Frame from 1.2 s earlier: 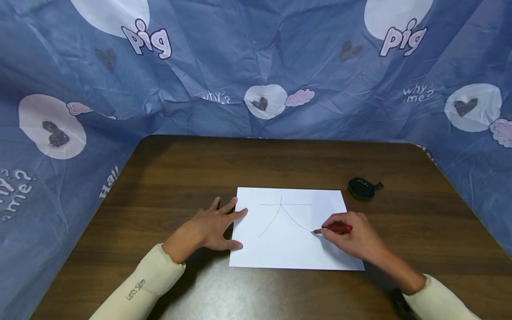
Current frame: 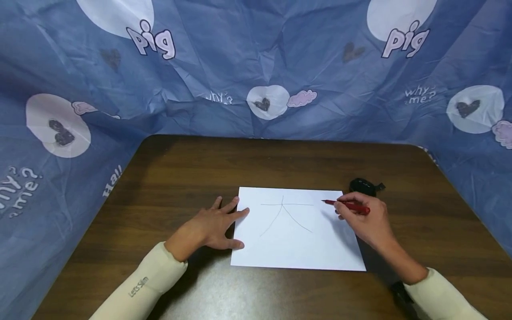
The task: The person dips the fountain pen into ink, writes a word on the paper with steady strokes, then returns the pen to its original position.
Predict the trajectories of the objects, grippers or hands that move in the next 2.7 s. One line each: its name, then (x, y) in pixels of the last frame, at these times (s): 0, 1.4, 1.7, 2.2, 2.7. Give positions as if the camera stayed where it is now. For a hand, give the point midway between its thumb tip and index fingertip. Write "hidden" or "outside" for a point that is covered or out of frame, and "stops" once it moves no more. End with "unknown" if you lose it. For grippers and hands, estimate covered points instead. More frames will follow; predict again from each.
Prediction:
red fountain pen: (347, 206) (388, 187) (387, 190) (384, 194) (382, 195)
right hand: (330, 201) (380, 188) (377, 190) (378, 203) (379, 210)

